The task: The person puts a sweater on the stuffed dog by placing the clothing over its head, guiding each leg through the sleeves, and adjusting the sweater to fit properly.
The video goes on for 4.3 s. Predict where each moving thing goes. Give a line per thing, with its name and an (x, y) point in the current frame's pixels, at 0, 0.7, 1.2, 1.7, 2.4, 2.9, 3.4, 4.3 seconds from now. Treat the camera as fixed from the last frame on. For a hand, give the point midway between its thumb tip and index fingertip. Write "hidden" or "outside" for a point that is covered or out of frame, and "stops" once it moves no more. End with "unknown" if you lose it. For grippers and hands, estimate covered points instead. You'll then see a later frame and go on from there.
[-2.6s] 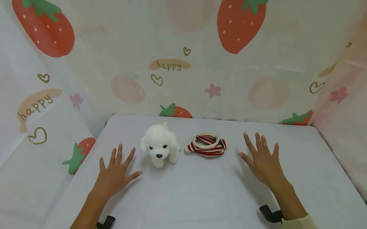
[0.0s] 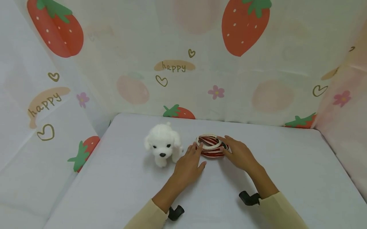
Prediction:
red and white striped sweater: (211, 147) (212, 148) (211, 142) (199, 138) (168, 132) (161, 130) (160, 131) (163, 131)
left hand: (200, 149) (199, 145) (198, 145) (187, 144) (159, 139) (151, 135) (142, 126) (151, 131)
right hand: (215, 141) (215, 144) (218, 138) (207, 135) (179, 128) (169, 125) (170, 125) (178, 133)

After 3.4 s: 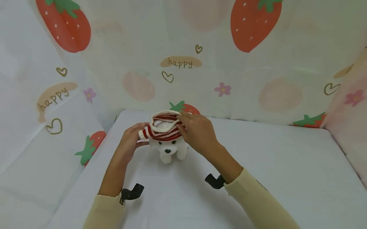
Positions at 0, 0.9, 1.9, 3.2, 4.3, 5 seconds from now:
white stuffed dog: (169, 146) (169, 146) (172, 147) (175, 140) (176, 137) (178, 136)
red and white striped sweater: (165, 128) (168, 128) (173, 129) (175, 142) (178, 140) (178, 141)
left hand: (147, 123) (157, 127) (156, 129) (164, 140) stops
right hand: (175, 122) (183, 130) (186, 138) (181, 155) (189, 139) (190, 142)

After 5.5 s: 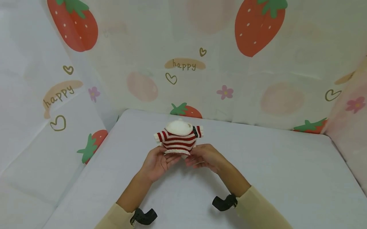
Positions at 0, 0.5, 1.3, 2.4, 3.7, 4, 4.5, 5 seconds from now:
red and white striped sweater: (179, 141) (180, 143) (177, 144) (178, 145) (182, 151) stops
left hand: (170, 144) (166, 142) (164, 147) (166, 121) (178, 134) (178, 133) (177, 134) (173, 134)
right hand: (185, 151) (186, 147) (189, 145) (183, 124) (183, 134) (182, 135) (182, 134) (191, 130)

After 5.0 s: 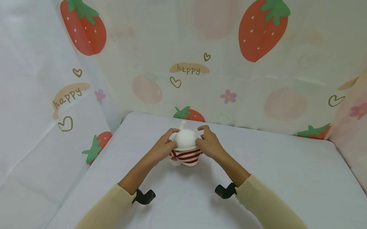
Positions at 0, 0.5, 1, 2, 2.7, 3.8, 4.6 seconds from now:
white stuffed dog: (185, 142) (190, 145) (193, 146) (196, 145) (197, 148) stops
red and white striped sweater: (186, 156) (192, 160) (194, 160) (197, 158) (197, 162) stops
left hand: (177, 137) (178, 141) (180, 142) (182, 143) (184, 145) (189, 151) (200, 164)
right hand: (195, 133) (199, 139) (203, 141) (206, 143) (205, 145) (209, 128) (194, 135)

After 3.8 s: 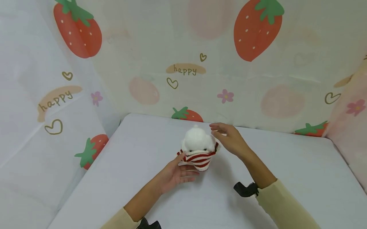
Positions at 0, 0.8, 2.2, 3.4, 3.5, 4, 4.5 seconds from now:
white stuffed dog: (197, 146) (196, 148) (199, 150) (199, 149) (199, 148) (206, 153) (218, 169)
red and white striped sweater: (198, 160) (197, 161) (197, 164) (197, 162) (197, 160) (205, 156) (216, 165)
left hand: (187, 152) (198, 164) (180, 151) (184, 143) (184, 143) (190, 152) (199, 164)
right hand: (206, 129) (191, 135) (208, 142) (206, 141) (207, 142) (215, 151) (227, 164)

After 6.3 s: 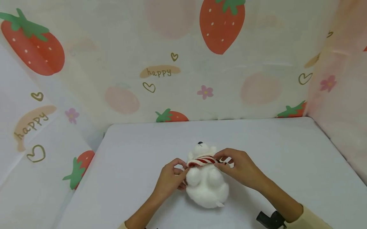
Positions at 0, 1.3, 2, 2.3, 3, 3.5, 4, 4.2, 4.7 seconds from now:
left hand: (187, 165) (189, 160) (188, 173) (193, 176) (195, 166) (197, 167) (201, 169) (192, 159) (191, 155)
right hand: (210, 159) (195, 163) (199, 158) (203, 158) (203, 160) (203, 161) (206, 159) (204, 159) (204, 156)

